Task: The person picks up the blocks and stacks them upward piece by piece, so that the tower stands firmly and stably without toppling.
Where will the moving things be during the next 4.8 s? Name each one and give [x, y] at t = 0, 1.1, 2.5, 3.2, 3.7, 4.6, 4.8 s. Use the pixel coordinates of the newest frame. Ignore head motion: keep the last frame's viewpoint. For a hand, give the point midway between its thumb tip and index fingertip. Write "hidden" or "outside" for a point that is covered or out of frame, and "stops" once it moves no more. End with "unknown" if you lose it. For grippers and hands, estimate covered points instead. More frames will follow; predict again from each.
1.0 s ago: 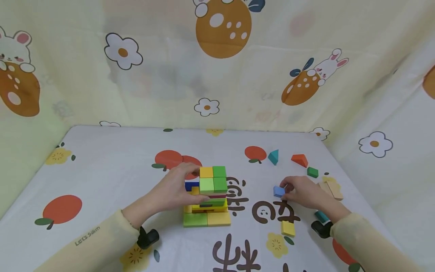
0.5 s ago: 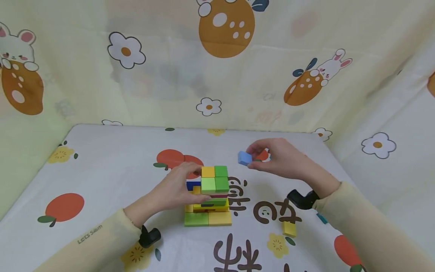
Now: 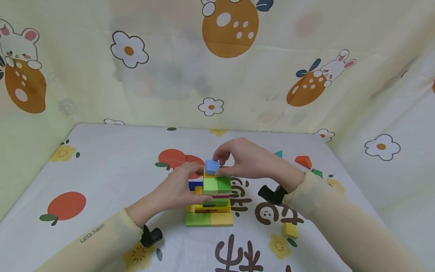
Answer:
dark green cube: [317, 173] hidden [316, 174] [268, 170] [230, 165] [224, 169] [222, 167]
right hand: [223, 169] [248, 146] [323, 175] [276, 172] [242, 167] [235, 171] [235, 168]

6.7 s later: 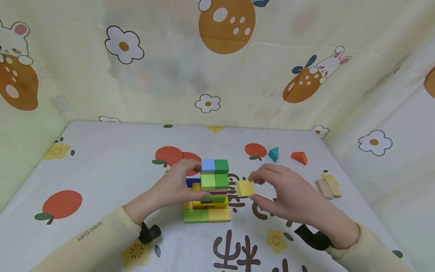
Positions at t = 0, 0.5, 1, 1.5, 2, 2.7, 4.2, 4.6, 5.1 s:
yellow cube: [245, 188] [209, 180] stops
teal cube: [323, 211] [323, 211] [323, 211] [323, 211] [323, 211] [323, 212] [225, 178] stops
right hand: [256, 190] [224, 179] [221, 178] [215, 182] [227, 176] [324, 208] [236, 179] [234, 181] [235, 172]

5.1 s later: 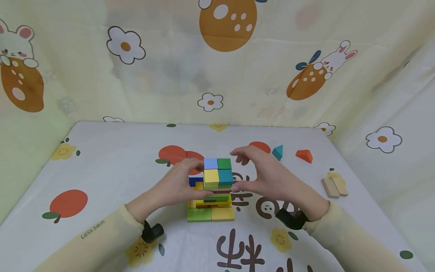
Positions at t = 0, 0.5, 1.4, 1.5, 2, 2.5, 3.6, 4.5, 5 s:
plain wooden rectangular block: [330, 187] [330, 187] [330, 187] [330, 187] [330, 187] [330, 187] [320, 189] [257, 159] [218, 160]
right hand: [238, 171] [232, 172] [232, 172] [234, 171] [247, 167] [258, 166] [330, 197] [274, 166] [237, 161]

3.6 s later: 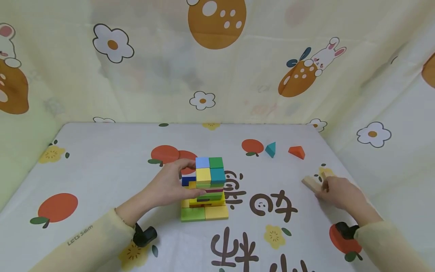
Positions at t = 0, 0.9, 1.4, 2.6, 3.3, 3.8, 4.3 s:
plain wooden rectangular block: [313, 185] [249, 157] [210, 159] stops
right hand: [322, 193] [266, 163] [228, 160] [227, 157] [310, 166] [335, 187] unknown

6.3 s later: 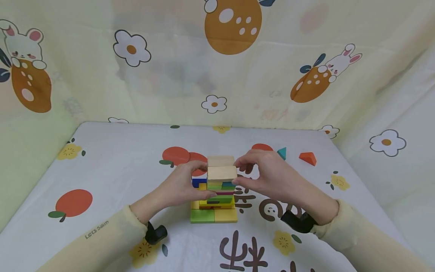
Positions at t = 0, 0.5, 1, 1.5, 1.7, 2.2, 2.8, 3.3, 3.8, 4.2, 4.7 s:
left hand: [222, 180] [221, 180] [221, 180] [221, 180] [221, 180] [225, 170] [226, 172] [226, 171] [219, 167] [220, 168] [225, 170]
right hand: [241, 175] [239, 170] [231, 168] [232, 171] [232, 171] [232, 172] [231, 172] [234, 166] [242, 165] [242, 167] [237, 168]

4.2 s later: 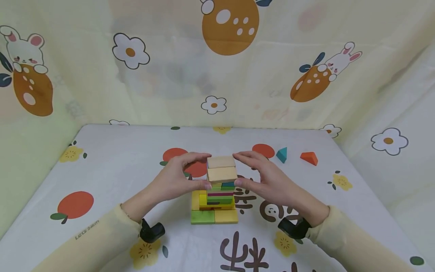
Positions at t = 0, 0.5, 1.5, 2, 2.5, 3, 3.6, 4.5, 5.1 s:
teal triangular block: [282, 155] [282, 155] [282, 155] [282, 155] [281, 154] [274, 160] [251, 140] [220, 160] [222, 160]
left hand: [219, 169] [224, 170] stops
right hand: [241, 167] [236, 168] [236, 170] [250, 154] [282, 154] [280, 160] [262, 144] [230, 160] [298, 129]

